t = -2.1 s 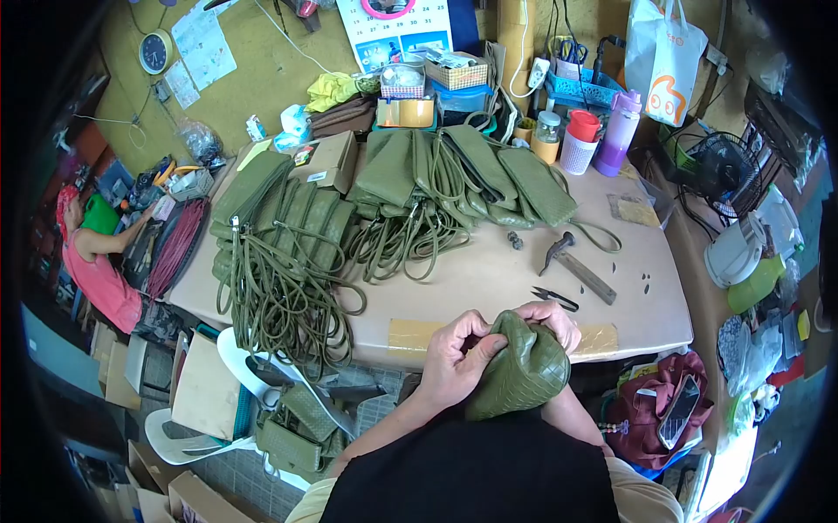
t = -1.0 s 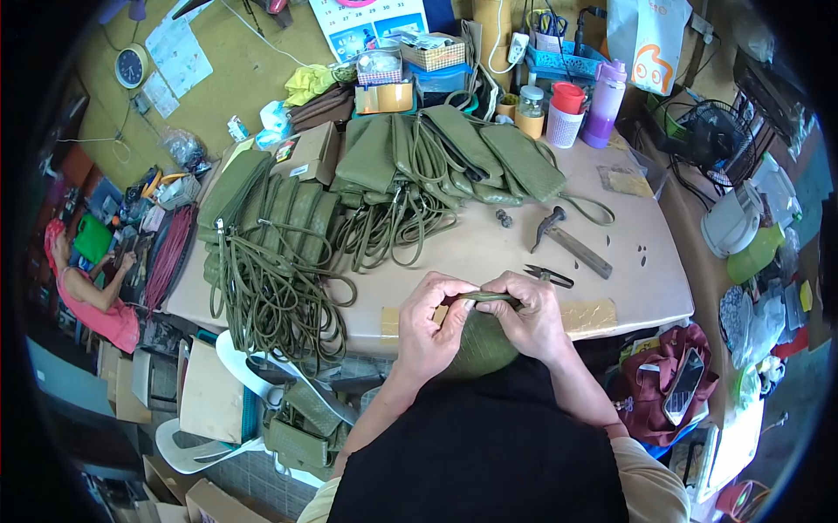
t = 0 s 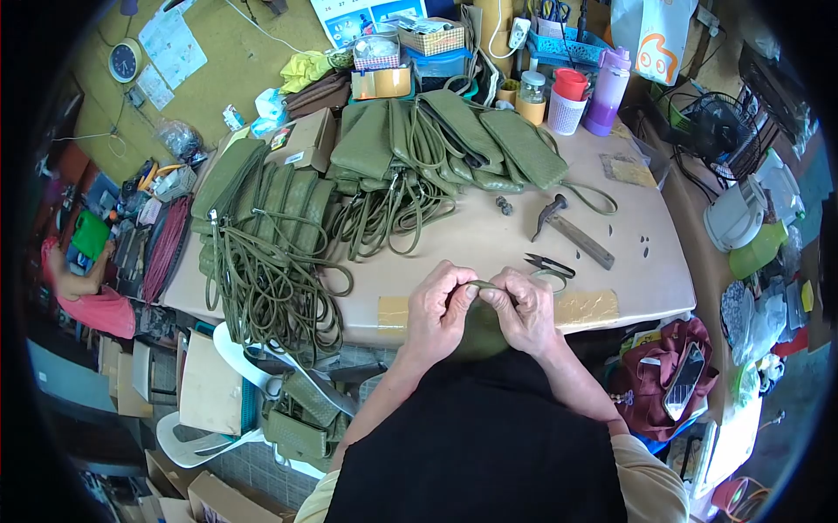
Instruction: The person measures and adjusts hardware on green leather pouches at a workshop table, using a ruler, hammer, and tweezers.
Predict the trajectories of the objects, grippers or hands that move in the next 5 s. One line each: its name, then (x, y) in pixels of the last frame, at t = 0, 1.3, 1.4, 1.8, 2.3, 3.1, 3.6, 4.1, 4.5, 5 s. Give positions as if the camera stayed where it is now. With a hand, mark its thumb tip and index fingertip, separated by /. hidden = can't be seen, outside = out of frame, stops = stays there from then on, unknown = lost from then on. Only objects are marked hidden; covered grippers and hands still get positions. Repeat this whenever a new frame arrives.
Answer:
green woven leather zip pouch with wrist strap: (481, 324) (496, 282) (499, 285) (461, 281) (468, 246) (492, 275) (490, 263) (461, 289) (483, 306) (486, 310)
left hand: (474, 285)/(472, 281) (454, 251)/(455, 242) (455, 250)/(457, 248) (380, 225)/(391, 234) (416, 280)/(405, 225) (440, 285)/(433, 266) (432, 273)/(425, 250) (435, 264)/(431, 235) (460, 263)/(464, 255) (467, 263)/(468, 255)
right hand: (483, 290)/(489, 290) (545, 273)/(546, 268) (546, 281)/(546, 281) (518, 272)/(517, 266) (525, 271)/(528, 235) (554, 265)/(551, 260) (552, 279)/(554, 262) (495, 331)/(498, 311) (482, 254)/(476, 238) (482, 246)/(485, 248)

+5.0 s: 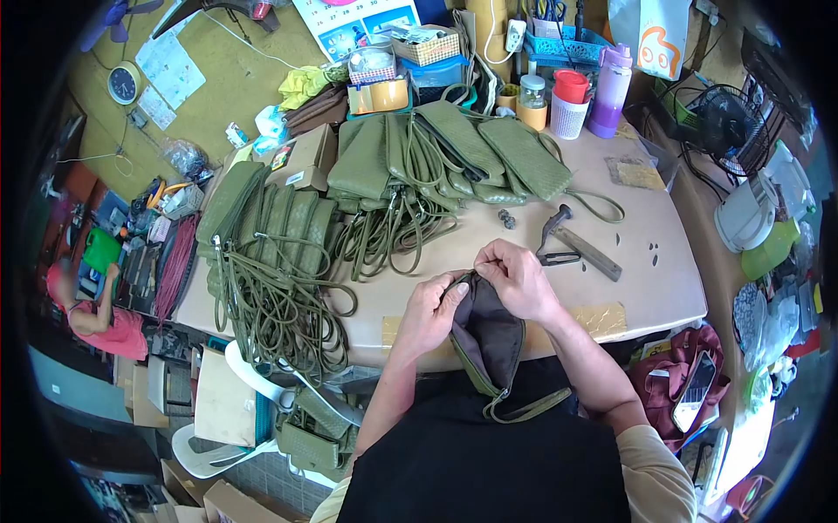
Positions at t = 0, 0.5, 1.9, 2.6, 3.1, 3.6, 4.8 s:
green woven leather zip pouch with wrist strap: (486, 332) (490, 344) (483, 323) (488, 325) (509, 328) (502, 344) (460, 359)
black thread snips: (558, 259) (558, 259) (480, 282) (481, 280) (547, 263) (506, 284) (499, 272)
left hand: (465, 286)/(467, 276) (468, 288)/(469, 280) (462, 284)/(455, 274) (464, 282)/(461, 274) (463, 286)/(467, 281) (465, 288)/(471, 292) (471, 284)/(465, 301)
right hand: (480, 268)/(484, 270) (486, 277)/(489, 274) (483, 302)/(501, 290) (482, 292)/(498, 290) (536, 257)/(532, 280) (502, 298)/(522, 288) (489, 287)/(488, 278)

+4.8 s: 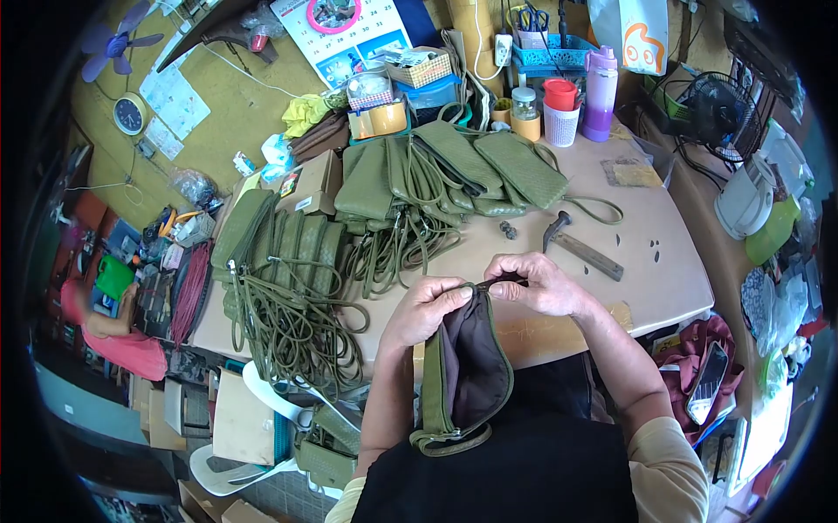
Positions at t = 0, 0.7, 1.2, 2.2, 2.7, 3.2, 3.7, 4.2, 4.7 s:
green woven leather zip pouch with wrist strap: (466, 363) (468, 364) (466, 364) (453, 296) (466, 319) (466, 344) (486, 327) stops
black thread snips: (499, 280) (505, 279) (504, 252) (498, 263) (494, 269) stops
left hand: (472, 292)/(468, 309) (473, 294)/(475, 307) (469, 292)/(469, 308) (405, 266)/(415, 261) (399, 296)/(406, 286) (406, 308)/(403, 316) (435, 357)/(432, 345) (521, 329)/(519, 298) (484, 306)/(475, 287)
right hand: (489, 294)/(489, 286) (493, 296)/(495, 287) (498, 255)/(495, 258) (489, 350)/(497, 298) (539, 292)/(532, 284) (522, 336)/(527, 312) (552, 365)/(556, 335) (526, 297)/(535, 287) (520, 293)/(526, 284)

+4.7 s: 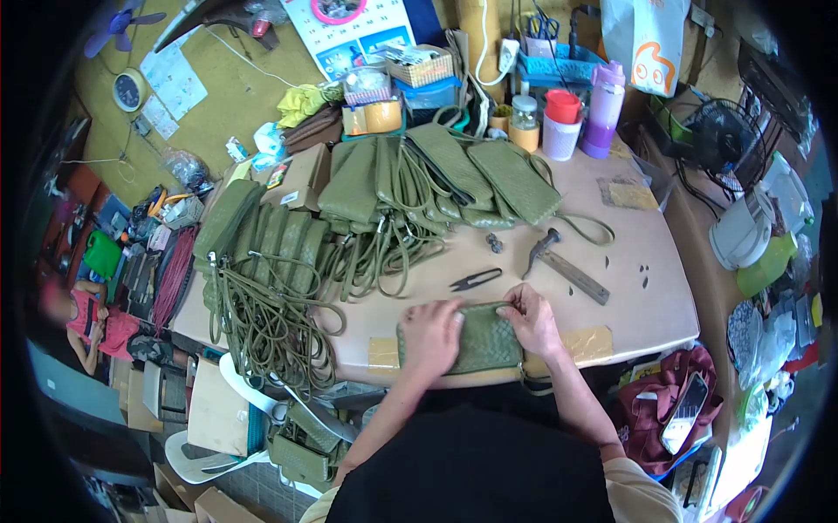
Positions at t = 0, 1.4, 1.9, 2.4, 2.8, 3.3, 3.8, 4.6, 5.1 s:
green woven leather zip pouch with wrist strap: (465, 339) (468, 347) (455, 353) (454, 353) (455, 357) (456, 289) (458, 333) (475, 324) (476, 323)
left hand: (462, 320)/(455, 301) (417, 317)/(403, 298) (427, 319)/(433, 301) (432, 320)/(437, 307) (421, 316)/(424, 306) (377, 309)/(376, 295) (394, 330)/(385, 314) (423, 328)/(424, 302) (421, 322)/(423, 313)
right hand: (501, 310)/(508, 301) (517, 314)/(526, 309) (497, 338)/(506, 318) (498, 333)/(501, 316) (482, 340)/(514, 342) (512, 333)/(545, 251) (501, 328)/(515, 293) (531, 309)/(537, 290) (535, 300)/(539, 297)

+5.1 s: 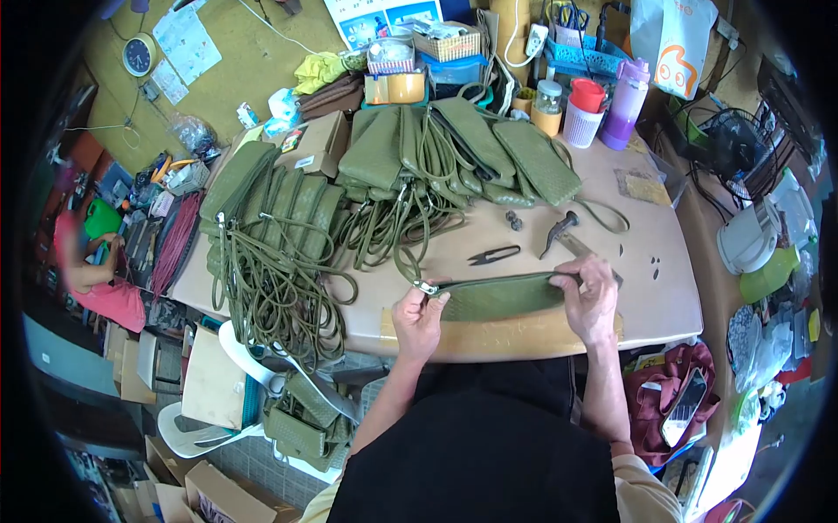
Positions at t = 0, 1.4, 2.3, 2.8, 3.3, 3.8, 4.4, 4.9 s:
green woven leather zip pouch with wrist strap: (499, 297) (512, 294) (520, 297) (516, 296) (513, 292) (505, 295) (500, 307) (490, 311)
left hand: (443, 293)/(444, 284) (453, 311)/(449, 292) (466, 316)/(460, 299) (475, 320)/(466, 308) (466, 317)/(456, 298) (454, 312)/(445, 296) (479, 320)/(463, 316) (473, 320)/(453, 310)
right hand: (559, 277)/(563, 274) (573, 288)/(577, 275) (569, 280)/(578, 269) (567, 279)/(576, 279) (570, 269)/(578, 268) (602, 266)/(600, 280) (475, 303)/(490, 301) (514, 275)/(527, 274)

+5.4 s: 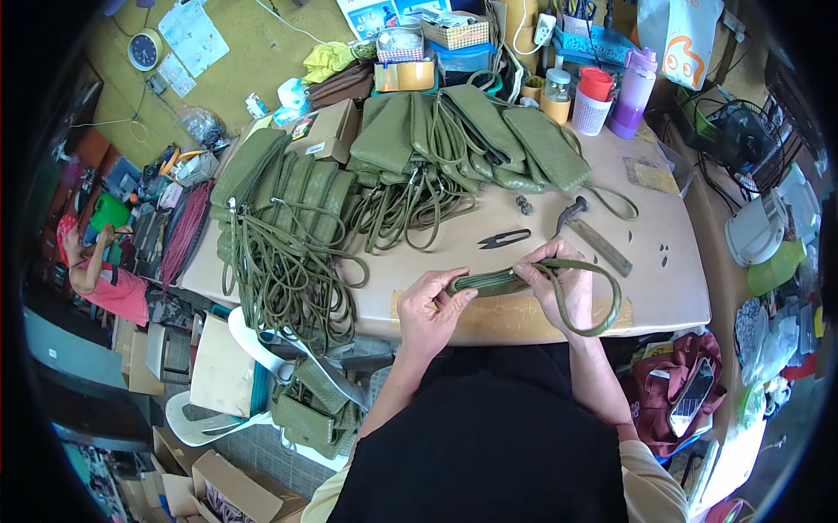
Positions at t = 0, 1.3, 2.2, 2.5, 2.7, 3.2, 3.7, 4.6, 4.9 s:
green woven leather zip pouch with wrist strap: (495, 281) (489, 281) (509, 276) stops
small grey metal hardware piece: (524, 204) (524, 204) (524, 204) (524, 204) (524, 204) (524, 204) (524, 204) (499, 221) (454, 277)
left hand: (470, 290)/(462, 270) (452, 279)/(453, 271) (467, 308)/(467, 291) (466, 299)/(466, 288) (464, 295)/(465, 289) (466, 302)/(466, 293) (468, 294)/(467, 285) stops
right hand: (520, 266)/(532, 264) (493, 273)/(503, 259) (561, 303)/(563, 284) (520, 304)/(529, 281) (512, 291)/(517, 285) (558, 289)/(575, 266) (497, 282)/(502, 281) (500, 231)/(493, 219) (460, 284)/(452, 274)

